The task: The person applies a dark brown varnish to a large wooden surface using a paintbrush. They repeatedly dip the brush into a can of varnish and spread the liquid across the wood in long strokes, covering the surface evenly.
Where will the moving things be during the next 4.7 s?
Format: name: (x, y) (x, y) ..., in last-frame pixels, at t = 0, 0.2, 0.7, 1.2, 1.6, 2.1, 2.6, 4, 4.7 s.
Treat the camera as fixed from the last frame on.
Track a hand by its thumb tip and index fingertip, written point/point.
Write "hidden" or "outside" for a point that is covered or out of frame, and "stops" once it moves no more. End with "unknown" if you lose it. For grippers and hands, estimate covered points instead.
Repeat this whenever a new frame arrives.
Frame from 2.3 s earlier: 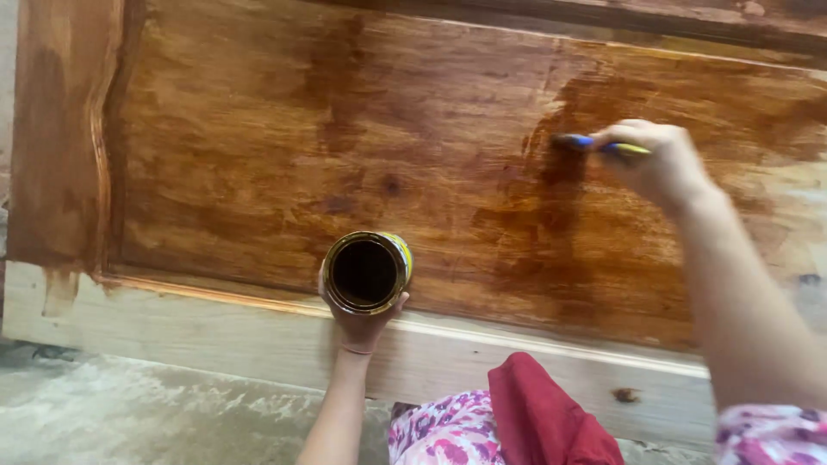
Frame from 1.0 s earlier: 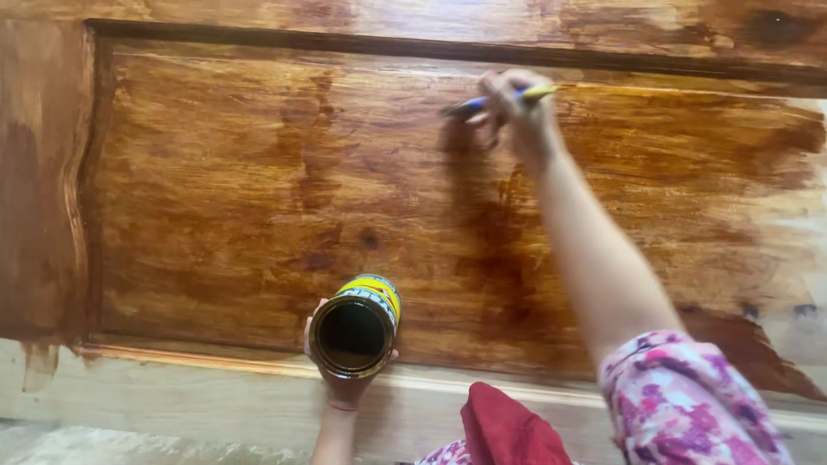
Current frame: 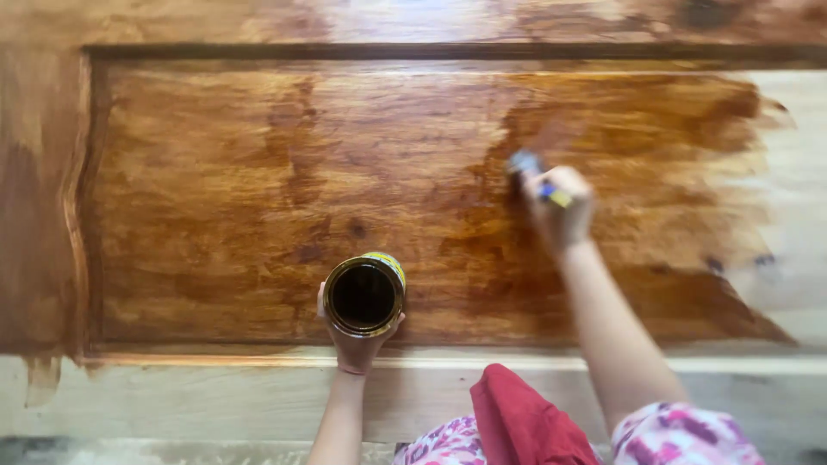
yellow-labelled varnish can: (364, 294) (391, 297) (521, 347) (640, 409) (680, 442) (689, 425) (705, 422) (704, 433) (672, 425)
blue and yellow paintbrush: (543, 185) (539, 255) (627, 382) outside outside (742, 458) outside (794, 411) (800, 373)
left hand: (398, 320)/(340, 284) (420, 323)/(361, 283) (524, 377)/(498, 323) (644, 441)/(625, 391) outside/(667, 421) (681, 454)/(674, 401) (698, 450)/(686, 401) (703, 456)/(678, 417) (692, 451)/(649, 414)
right hand: (536, 178)/(546, 184) (552, 225)/(550, 243) (638, 376)/(630, 371) outside outside (725, 455)/(733, 449) outside outside outside

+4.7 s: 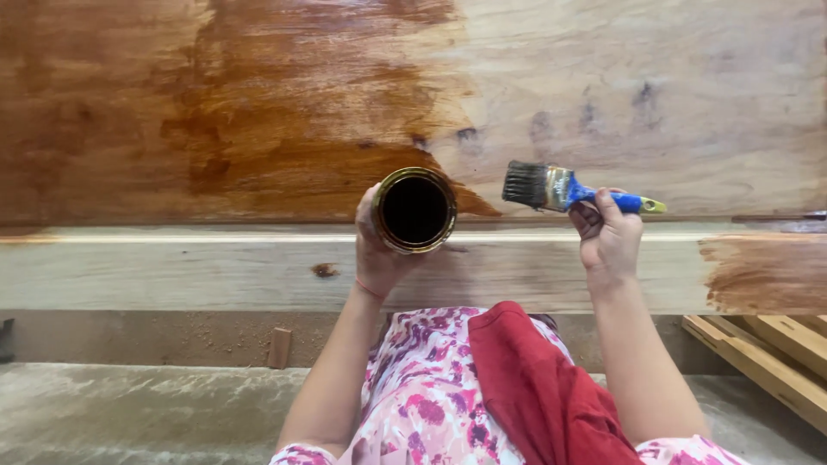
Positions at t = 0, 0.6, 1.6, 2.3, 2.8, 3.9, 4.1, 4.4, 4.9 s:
yellow-labelled varnish can: (415, 209) (354, 211) (311, 198) (291, 194) (280, 189) (293, 194) (307, 199) (353, 213) (404, 220)
blue and yellow paintbrush: (579, 194) (807, 187) (607, 181) (425, 205) (533, 207) (583, 209) (713, 218) (599, 226) (756, 218)
left hand: (443, 241)/(382, 191) (391, 241)/(319, 202) (350, 229)/(272, 192) (336, 223)/(250, 187) (324, 217)/(237, 179) (329, 226)/(257, 185) (344, 231)/(273, 191) (393, 245)/(320, 203) (439, 248)/(372, 208)
right hand: (607, 192)/(615, 193) (818, 171)/outside (609, 175)/(620, 176) (424, 210)/(431, 207) (523, 208)/(533, 210) (584, 220)/(596, 210) (713, 214)/(730, 211) (593, 233)/(600, 235) (754, 212)/(776, 219)

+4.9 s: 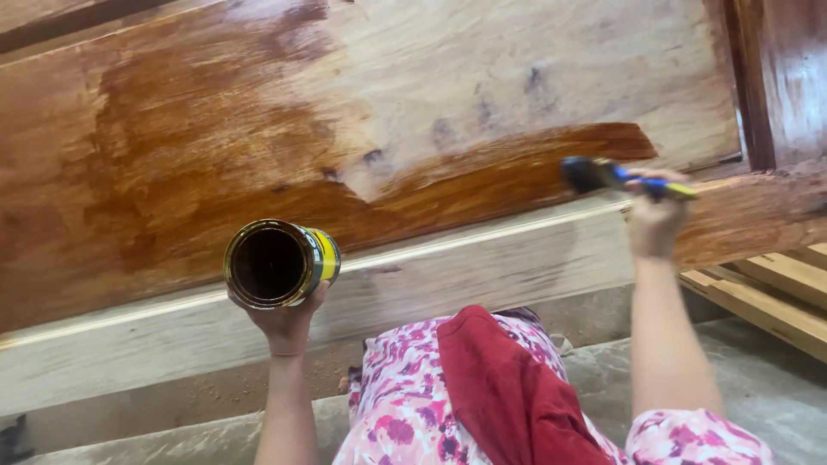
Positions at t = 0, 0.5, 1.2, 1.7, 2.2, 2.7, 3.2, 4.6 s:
yellow-labelled varnish can: (279, 264) (299, 266) (302, 261) (307, 254) (310, 258) (324, 251) (318, 265) (321, 263)
blue and yellow paintbrush: (625, 180) (570, 186) (674, 166) (524, 224) (755, 157) (610, 188) (796, 135) (489, 214)
left hand: (328, 281)/(239, 261) (345, 285)/(258, 269) (346, 281)/(266, 266) (352, 278)/(268, 256) (358, 281)/(275, 258) (374, 278)/(293, 250) (361, 283)/(282, 266) (368, 286)/(290, 259)
right hand: (624, 173)/(641, 177) (559, 191)/(569, 191) (665, 166)/(672, 156) (516, 226)/(520, 217) (733, 154)/(742, 156) (597, 187)/(604, 186) (792, 131)/(795, 125) (477, 205)/(496, 219)

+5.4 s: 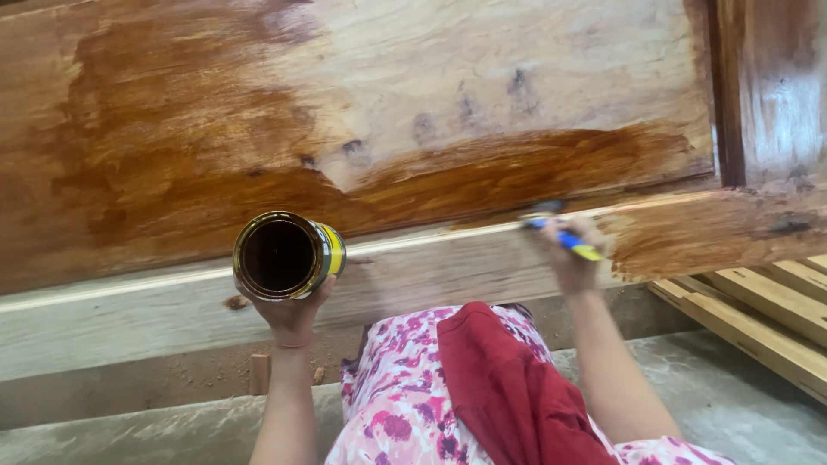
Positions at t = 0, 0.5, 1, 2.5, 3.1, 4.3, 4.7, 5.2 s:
yellow-labelled varnish can: (286, 256) (287, 258) (284, 259) (312, 229) (334, 230) (352, 200) (344, 190) (339, 195)
blue and yellow paintbrush: (558, 232) (698, 221) (638, 196) (453, 202) (336, 233) (346, 211) (351, 209) (451, 188)
left hand: (333, 280)/(244, 256) (331, 284)/(250, 258) (330, 284)/(245, 259) (348, 253)/(268, 215) (353, 258)/(294, 209) (374, 230)/(314, 181) (375, 225)/(300, 173) (374, 231)/(296, 176)
right hand: (553, 229)/(558, 230) (702, 208)/(703, 222) (648, 186)/(651, 194) (439, 202)/(453, 188) (324, 237)/(323, 224) (358, 208)/(350, 204) (346, 211)/(355, 216) (462, 178)/(471, 183)

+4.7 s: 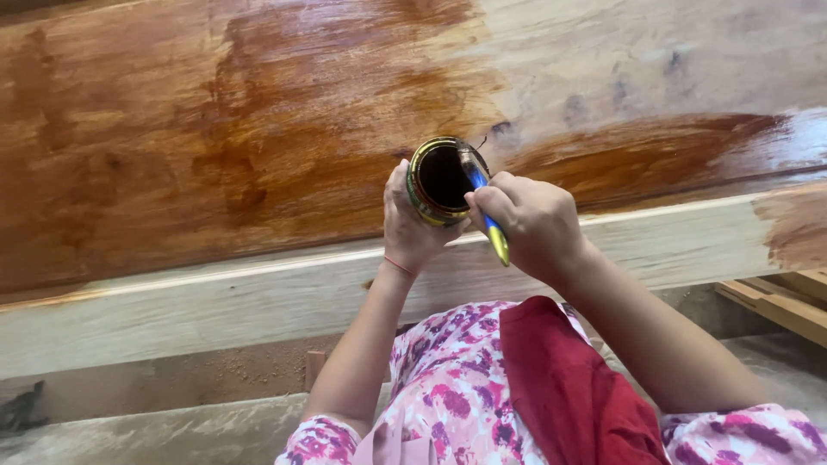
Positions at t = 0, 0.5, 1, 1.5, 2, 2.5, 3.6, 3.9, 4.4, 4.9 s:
yellow-labelled varnish can: (445, 181) (444, 185) (386, 212) (336, 240) (326, 243) (324, 251) (311, 237) (309, 241) (311, 236) (299, 233)
blue and yellow paintbrush: (482, 196) (553, 182) (577, 157) (529, 145) (742, 109) (420, 145) (442, 191) (521, 185) (515, 205) (643, 142)
left hand: (468, 217)/(406, 162) (474, 222)/(407, 164) (424, 236)/(348, 205) (378, 263)/(307, 241) (368, 259)/(292, 247) (367, 270)/(296, 253) (354, 260)/(276, 235) (355, 260)/(272, 238) (353, 257)/(280, 231) (343, 253)/(272, 228)
right hand: (476, 198)/(485, 204) (569, 172)/(575, 178) (589, 150)/(597, 149) (526, 136)/(542, 133) (734, 96)/(743, 90) (414, 148)/(414, 145) (445, 204)/(437, 193) (518, 186)/(521, 186) (510, 201)/(515, 203) (628, 138)/(636, 136)

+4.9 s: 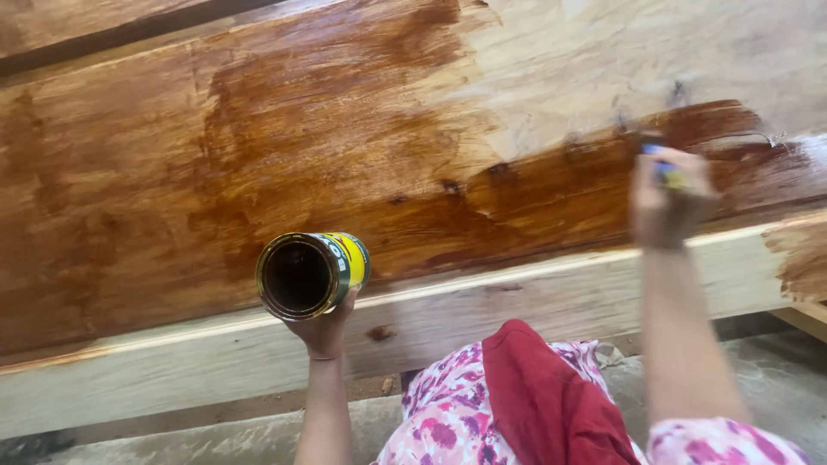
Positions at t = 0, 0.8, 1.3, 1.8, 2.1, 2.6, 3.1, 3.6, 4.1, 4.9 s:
yellow-labelled varnish can: (309, 274) (312, 272) (321, 266) (315, 267) (326, 257) (318, 252) (320, 252) (318, 250) (309, 256) (301, 262)
blue and yellow paintbrush: (660, 159) (675, 115) (436, 133) (558, 71) (464, 77) outside outside outside outside outside
left hand: (354, 290)/(282, 271) (356, 288)/(286, 270) (364, 284)/(294, 266) (355, 285)/(281, 271) (367, 273)/(300, 256) (362, 271)/(294, 253) (366, 266)/(296, 249) (366, 267)/(296, 249) (354, 271)/(275, 259) (349, 274)/(276, 263)
right hand: (644, 154)/(653, 153) (650, 113)/(656, 114) (421, 133)/(425, 133) (556, 64)/(553, 65) (457, 78)/(461, 69) outside outside outside outside outside

